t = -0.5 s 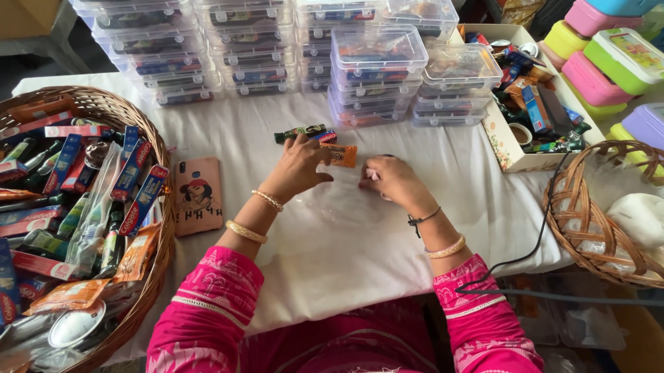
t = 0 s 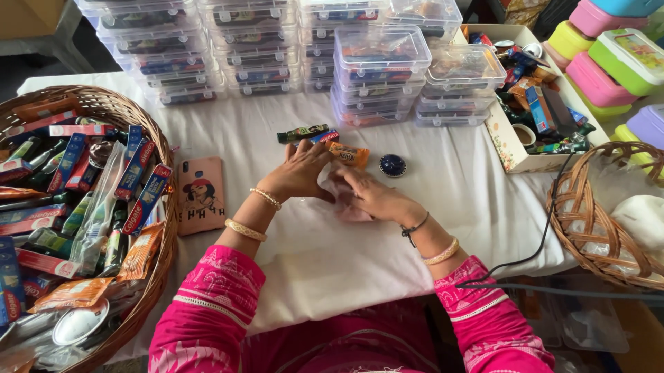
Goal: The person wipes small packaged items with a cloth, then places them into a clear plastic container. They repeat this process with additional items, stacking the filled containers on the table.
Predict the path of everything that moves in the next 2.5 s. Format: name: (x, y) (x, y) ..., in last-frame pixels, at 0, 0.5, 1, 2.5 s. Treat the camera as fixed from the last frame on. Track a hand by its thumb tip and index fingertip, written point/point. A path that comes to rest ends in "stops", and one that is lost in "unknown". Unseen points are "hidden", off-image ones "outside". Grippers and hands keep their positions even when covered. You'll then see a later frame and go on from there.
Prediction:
pale pink cloth: (351, 208) (355, 207) (384, 182) (366, 189)
left hand: (334, 206)/(334, 160) (332, 209)/(335, 158) (330, 203)/(331, 156) (341, 169)/(342, 153)
right hand: (339, 202)/(335, 168) (340, 191)/(333, 179) (336, 198)/(322, 183) (352, 166)/(359, 157)

